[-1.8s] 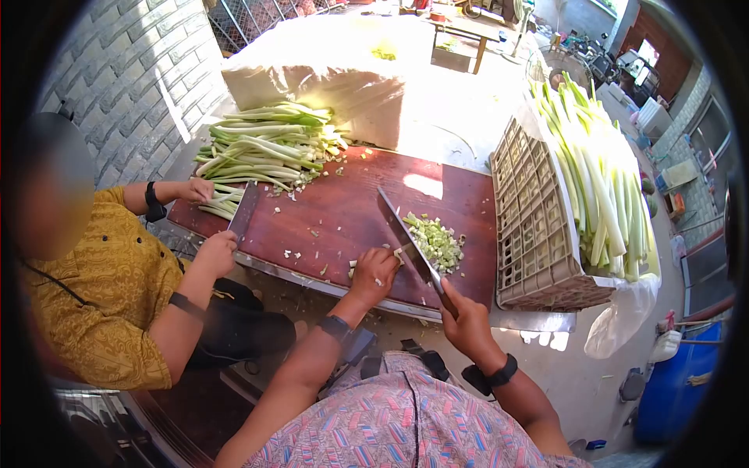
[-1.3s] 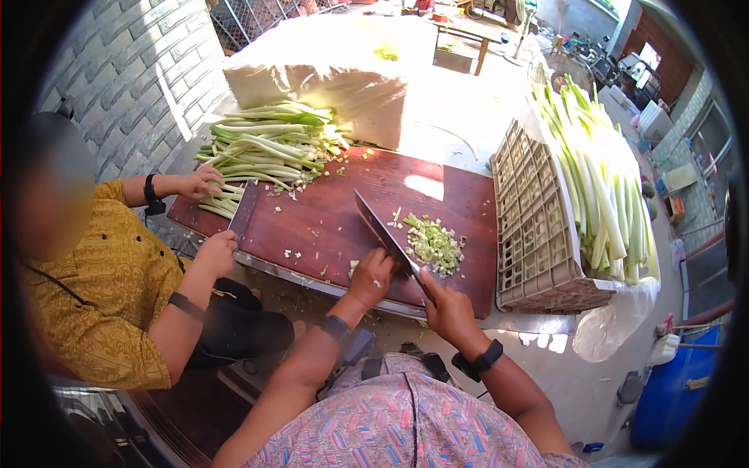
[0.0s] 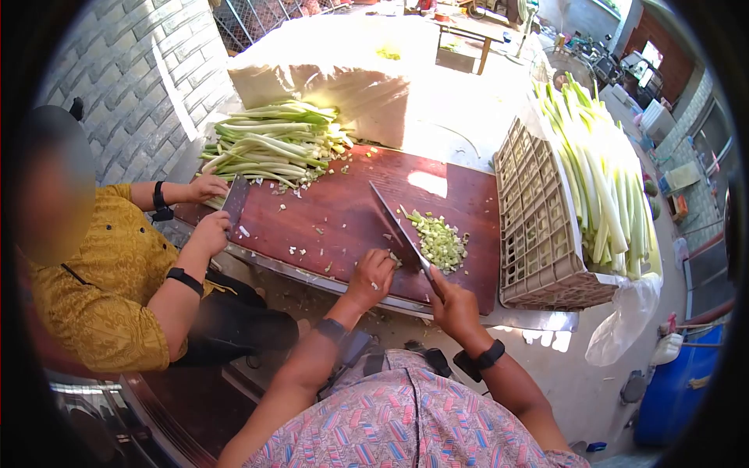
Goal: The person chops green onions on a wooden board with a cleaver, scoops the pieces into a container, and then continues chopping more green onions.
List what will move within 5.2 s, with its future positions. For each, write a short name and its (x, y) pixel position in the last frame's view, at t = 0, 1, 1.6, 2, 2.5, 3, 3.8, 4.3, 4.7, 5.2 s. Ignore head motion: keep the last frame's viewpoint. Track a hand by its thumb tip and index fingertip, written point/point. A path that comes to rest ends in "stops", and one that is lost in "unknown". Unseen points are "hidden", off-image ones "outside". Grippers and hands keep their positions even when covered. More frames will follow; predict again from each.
steel cleaver: (400, 232) (412, 234) (387, 238) (405, 242) (381, 234) (417, 244) (390, 253) (406, 235) (389, 251) (398, 236)
right hand: (434, 298)/(432, 267) (448, 298)/(446, 268) (432, 299)/(424, 270) (447, 315)/(445, 283) (425, 297)/(420, 268) (451, 312)/(451, 281) (438, 315)/(429, 286) (445, 305)/(444, 275) (444, 318)/(434, 288) (438, 300)/(436, 270)

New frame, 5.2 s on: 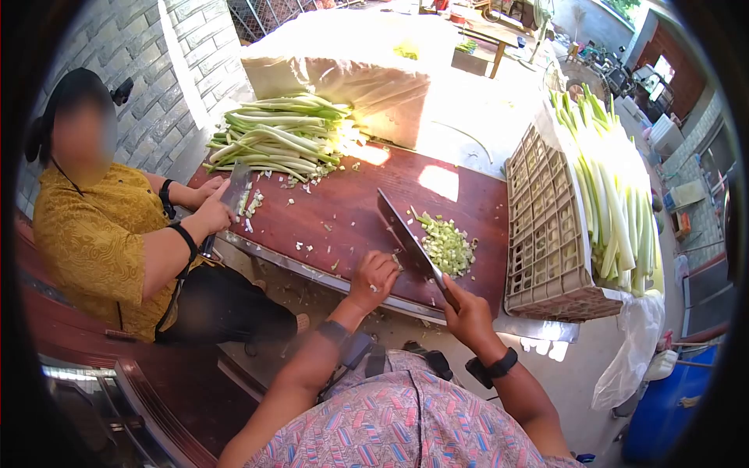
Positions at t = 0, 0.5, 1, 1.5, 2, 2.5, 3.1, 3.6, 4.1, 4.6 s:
steel cleaver: (408, 239) (399, 253) (389, 240) (402, 252) (379, 240) (419, 250) (387, 254) (407, 255) (391, 263) (380, 244)
right hand: (445, 305)/(445, 275) (447, 327)/(444, 295) (433, 304)/(431, 274) (449, 328)/(447, 297) (424, 304)/(418, 275) (452, 319)/(455, 287) (431, 318)/(426, 288) (449, 322)/(448, 290) (441, 332)/(436, 301) (424, 305)/(421, 275)

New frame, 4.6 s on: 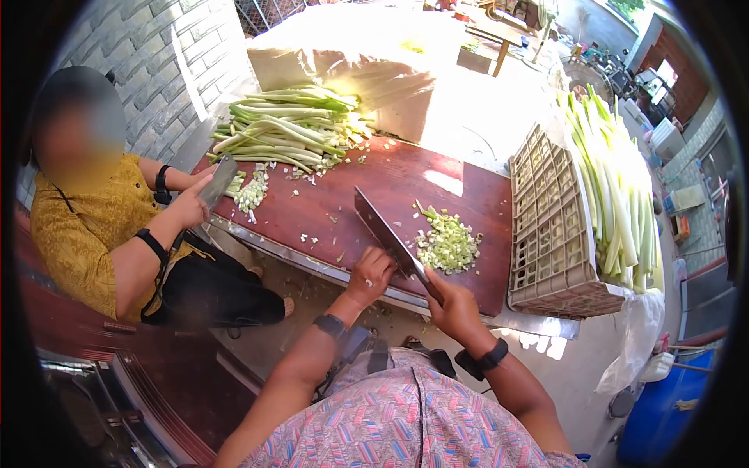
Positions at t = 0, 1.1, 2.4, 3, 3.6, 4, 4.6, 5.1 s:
steel cleaver: (387, 236) (384, 244) (427, 278) (390, 253) (409, 241) (411, 240) (412, 238) (390, 259)
long whole green onion: hidden hidden hidden hidden hidden hidden (293, 109) (292, 141)
left hand: (392, 267)/(391, 264) (385, 268)/(386, 263) (390, 264)/(389, 262) (388, 264)/(388, 260) (390, 259)/(387, 255) (330, 162)/(332, 156) (311, 121)/(317, 114) (241, 151)/(242, 143)
right hand: (430, 298)/(428, 268) (430, 310)/(424, 279) (473, 351)/(474, 320) (435, 316)/(429, 286) (444, 308)/(449, 277) (439, 313)/(448, 283) (432, 317)/(443, 285) (429, 333)/(437, 303)

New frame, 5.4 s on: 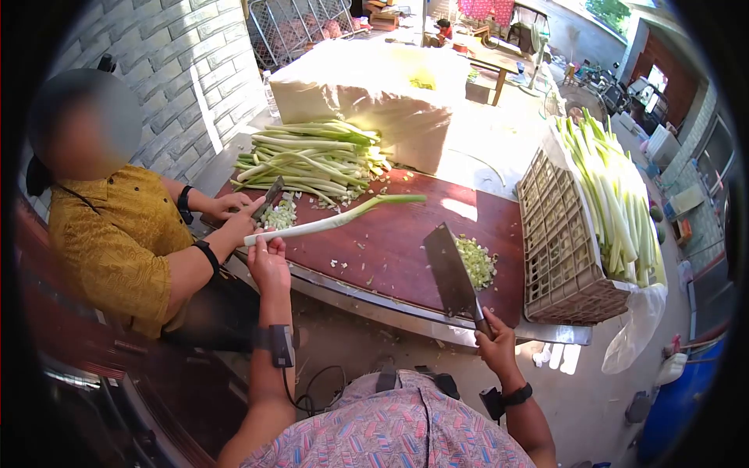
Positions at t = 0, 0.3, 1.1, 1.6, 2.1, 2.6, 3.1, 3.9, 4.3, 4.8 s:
steel cleaver: (452, 274) (458, 271) (460, 273) (468, 282) (466, 304) (466, 307) (453, 294) (431, 288) (426, 290) (392, 274)
long whole green onion: (335, 221) (350, 256) (363, 266) (371, 266) (371, 268) (369, 268) (368, 269) stops
left hand: (255, 235)/(258, 227) (280, 247)/(282, 246) (419, 280)/(432, 270) (427, 294)/(430, 266) (426, 302)/(428, 273) unknown
right hand: (474, 335)/(481, 308) (478, 330)/(486, 306) (482, 329)/(490, 305) (487, 346)/(494, 323) (489, 366)/(492, 344) (488, 366)/(492, 344) (476, 352)/(479, 331) (453, 348)/(458, 327) (443, 352)/(452, 330) (407, 333)/(418, 313)

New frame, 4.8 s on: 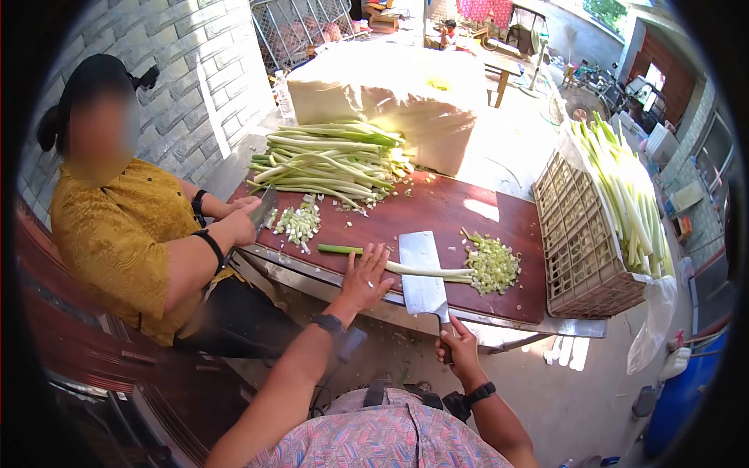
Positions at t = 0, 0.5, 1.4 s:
steel cleaver: (423, 275) (419, 274) (440, 270)
left hand: (390, 281)/(385, 252) (369, 265)/(369, 247) (371, 268)/(368, 252)
right hand: (441, 333)/(448, 313) (437, 332)/(445, 313) (473, 330)/(478, 304)

